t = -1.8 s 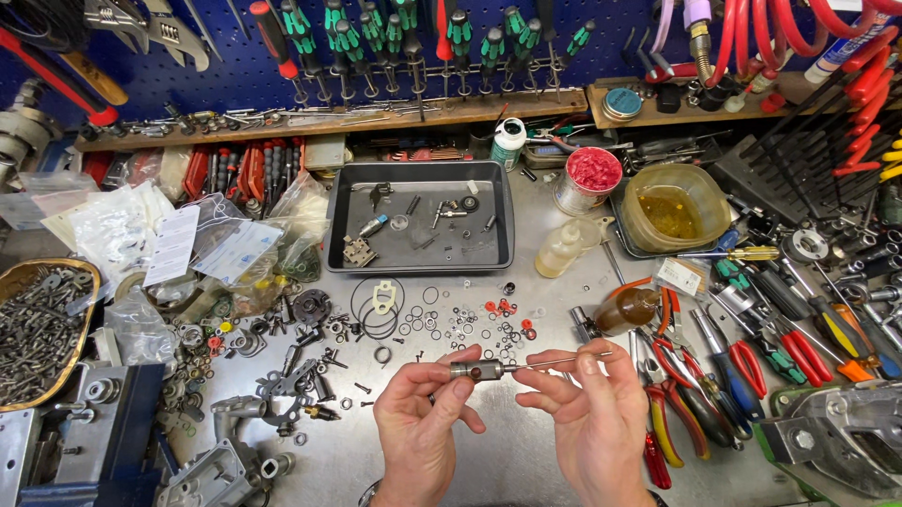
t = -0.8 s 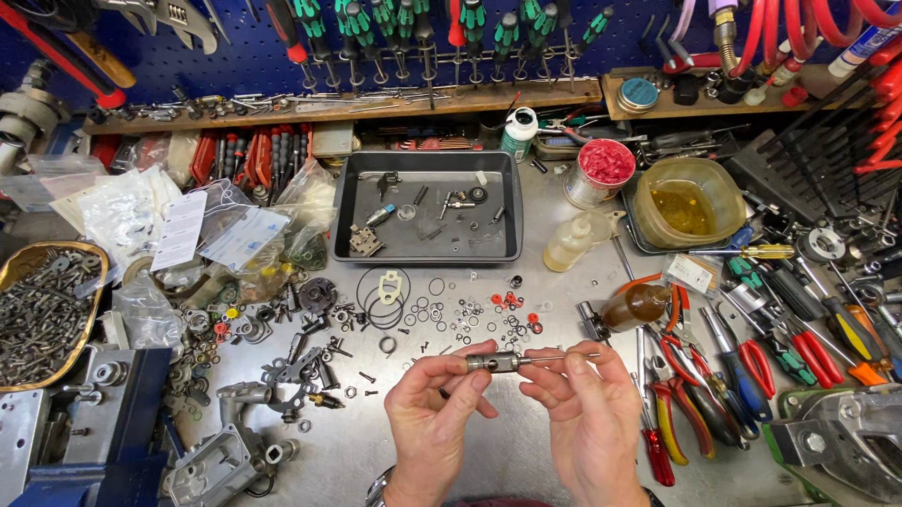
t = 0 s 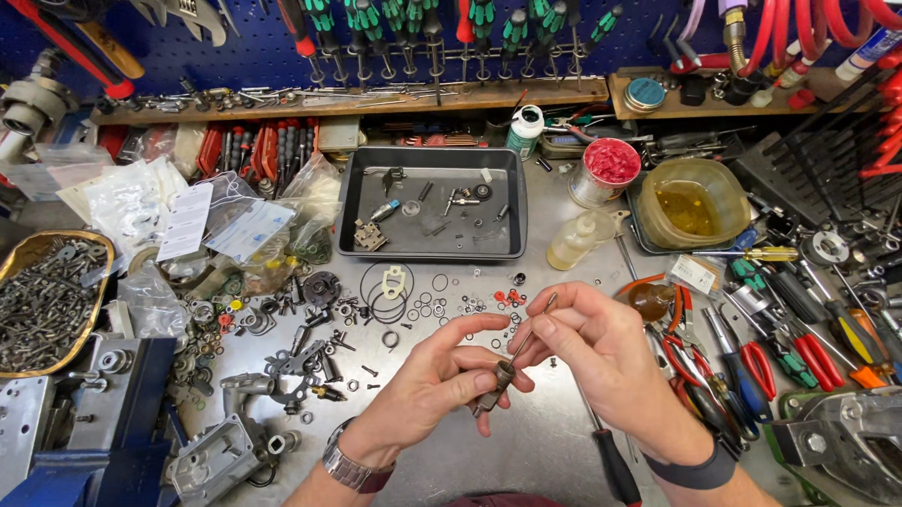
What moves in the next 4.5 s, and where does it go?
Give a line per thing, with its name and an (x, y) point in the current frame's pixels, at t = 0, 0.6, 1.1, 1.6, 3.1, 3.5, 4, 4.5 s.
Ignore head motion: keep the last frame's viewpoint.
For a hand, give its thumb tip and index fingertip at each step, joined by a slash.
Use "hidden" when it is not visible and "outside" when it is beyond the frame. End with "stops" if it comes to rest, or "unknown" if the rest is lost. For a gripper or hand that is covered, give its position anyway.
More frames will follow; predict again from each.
long thin metal rod: (533, 328) (542, 347) (531, 398) (538, 354) (536, 358) (526, 392) hidden hidden
left hand: (494, 375)/(509, 325) (496, 386)/(512, 324) (491, 411)/(509, 347) (495, 382)/(514, 326) (491, 385)/(510, 342) (499, 414)/(498, 347) (496, 406)/(485, 349) (497, 402)/(482, 351)
right hand: (539, 321)/(531, 319) (548, 343)/(545, 339) (536, 406)/(525, 398) (545, 355)/(542, 350) (542, 359)/(539, 355) (536, 396)/(533, 393) (522, 409)/(515, 394) (522, 405)/(515, 389)

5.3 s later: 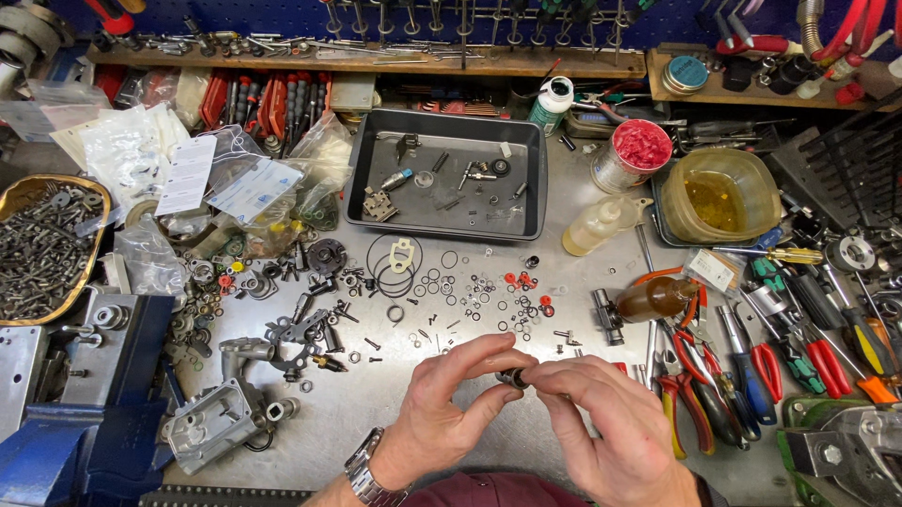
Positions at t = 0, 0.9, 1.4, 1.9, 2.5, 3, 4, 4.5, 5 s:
cylindrical metal valve body: (513, 377) (481, 336) (488, 337) (506, 348) (500, 345) (501, 347) (508, 349) (494, 349) (512, 368)
long thin metal rod: hidden (551, 378) (574, 350) (584, 344) (586, 341) (585, 341) (576, 344) (603, 344) (580, 347)
left hand: (515, 388)/(512, 341) (461, 334)/(457, 323) (466, 345)/(457, 336) (499, 367)/(481, 359) (488, 367)/(472, 360) (491, 367)/(475, 360) (497, 369)/(486, 361) (486, 359)/(473, 351) (504, 377)/(506, 339)
right hand: (542, 391)/(540, 385) (589, 388)/(590, 392) (593, 355)/(588, 347) (601, 349)/(598, 338) (605, 345)/(601, 337) (609, 345)/(603, 334) (588, 347)/(586, 338) (621, 347)/(622, 333) (553, 382)/(548, 370)

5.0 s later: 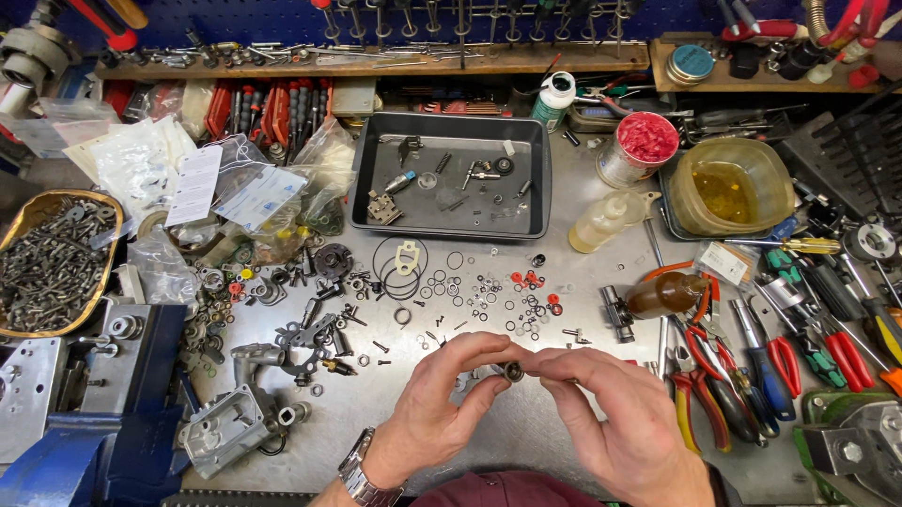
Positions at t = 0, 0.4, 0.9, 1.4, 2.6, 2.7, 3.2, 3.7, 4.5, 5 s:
cylindrical metal valve body: (510, 370) (508, 369) (499, 360) (486, 339) (500, 341) (501, 341) (498, 358) (496, 367) (490, 357) (488, 341)
long thin metal rod: (579, 347) (559, 351) (534, 355) (583, 342) (568, 336) (570, 336) (570, 337) (576, 342) (584, 348) (583, 344)
left hand: (503, 380)/(503, 341) (503, 378)/(504, 343) (494, 369)/(489, 338) (474, 349)/(470, 319) (487, 355)/(482, 336) (487, 356)/(481, 339) (495, 366)/(473, 292) (488, 374)/(490, 329) (481, 361)/(464, 304) (476, 350)/(462, 327)
right hand: (550, 384)/(545, 372) (539, 382)/(534, 372) (580, 355)/(560, 356) (600, 348)/(601, 336) (577, 343)/(576, 332) (575, 342)/(576, 330) (583, 336)/(574, 329) (524, 377)/(516, 362) (602, 352)/(597, 345) (600, 348)/(594, 339)

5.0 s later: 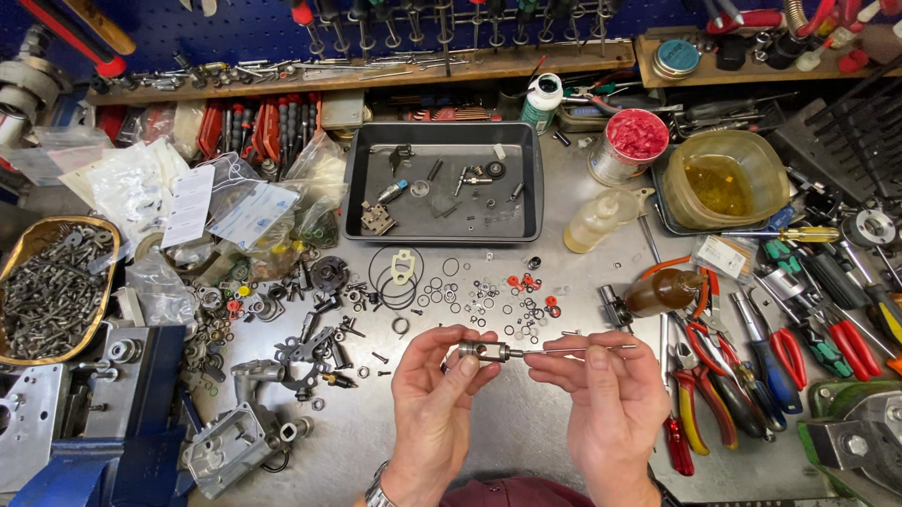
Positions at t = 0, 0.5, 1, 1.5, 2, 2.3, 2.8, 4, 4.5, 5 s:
cylindrical metal valve body: (485, 351) (495, 367) (502, 419) (572, 401) (533, 431) (503, 436) (503, 409) (493, 369) (503, 363) (510, 366)
long thin metal rod: (581, 349) (580, 356) (589, 402) (702, 388) (599, 444) hidden hidden (608, 366) (609, 357) (603, 357)
left hand: (473, 361)/(459, 337) (486, 383)/(468, 341) (491, 437)/(485, 403) (565, 412)/(541, 354) (528, 438)/(552, 376) (493, 432)/(516, 378) (498, 409)/(506, 346) (484, 381)/(469, 358) (493, 381)/(477, 357) (502, 383)/(486, 360)
right hand: (598, 353)/(592, 344) (592, 364)/(588, 351) (597, 409)/(588, 395) (720, 395)/(715, 381) (604, 447)/(592, 433) (537, 452)/(522, 434) (529, 424)/(522, 405) (624, 376)/(619, 360) (628, 364)/(618, 352) (616, 362)/(606, 350)

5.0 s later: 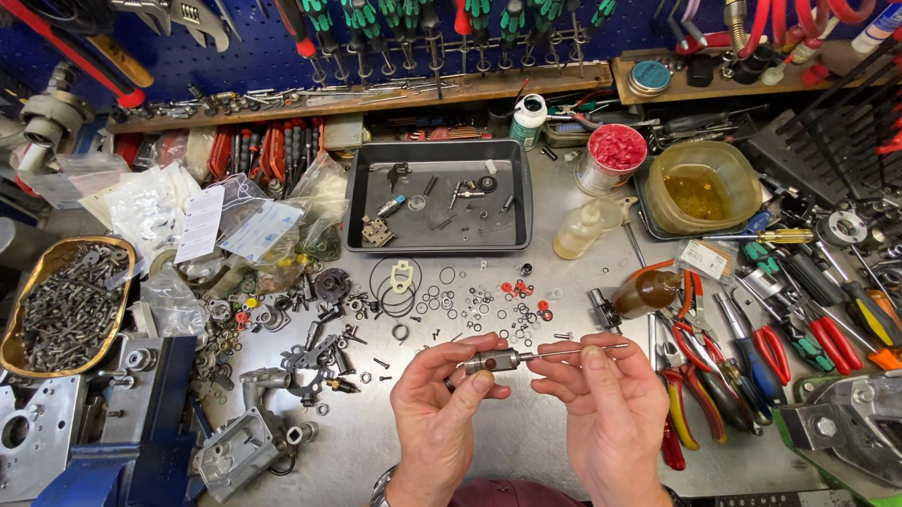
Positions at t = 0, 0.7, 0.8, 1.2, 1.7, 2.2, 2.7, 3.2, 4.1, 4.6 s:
cylindrical metal valve body: (495, 361) (494, 362) (487, 363) (500, 380) (498, 384) (484, 375) (448, 405) (406, 425) (375, 431) (381, 413)
long thin metal rod: (581, 351) (572, 353) (586, 350) (529, 361) (550, 372) (567, 380) (556, 392) hidden hidden hidden
left hand: (488, 376)/(473, 355) (487, 375)/(477, 354) (481, 376)/(459, 332) (499, 392)/(478, 301) (487, 389)/(489, 333) (482, 388)/(481, 324) (449, 406)/(439, 366) (408, 425)/(401, 404) (377, 436)/(366, 415) (384, 419)/(372, 397)
right hand: (592, 355)/(583, 345) (579, 358)/(572, 346) (599, 355)/(593, 342) (544, 363)/(530, 358) (522, 394)/(513, 376) (588, 367)/(576, 366) (552, 399)/(555, 405) (485, 367)/(478, 359) (462, 418)/(469, 367) (425, 351)/(427, 354)

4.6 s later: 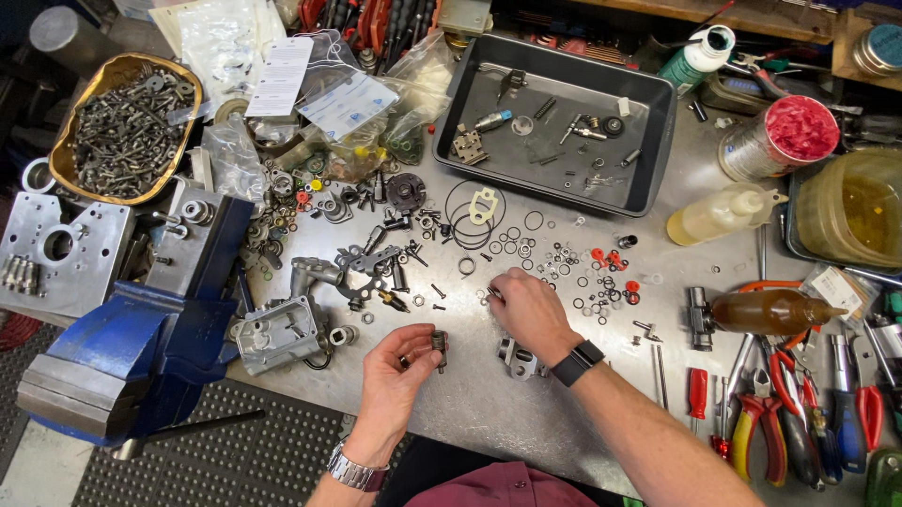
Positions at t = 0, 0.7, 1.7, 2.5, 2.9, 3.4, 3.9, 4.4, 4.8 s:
cylindrical metal valve body: (440, 349) (517, 361) (576, 372) (602, 394) (581, 386) (583, 385) (596, 389) (604, 390) (611, 393)
short metal pin: (495, 294) (571, 336) (604, 381) (615, 395) (596, 405) hidden hidden hidden hidden
left hand: (442, 356)/(434, 329) (512, 363)/(519, 329) (577, 393)/(587, 364) (597, 414)/(604, 384) (580, 405)/(587, 371) (586, 402)/(592, 368) (595, 407)/(602, 377) (598, 408)/(605, 377) (605, 409)/(613, 384)
right hand: (497, 298)/(496, 301) (582, 355)/(570, 316) (628, 401)/(624, 383) (642, 425)/(646, 409) (636, 436)/(640, 425) (640, 417)/(644, 415) (647, 415)/(647, 415) (652, 412)/(656, 411) (655, 409)/(656, 399)

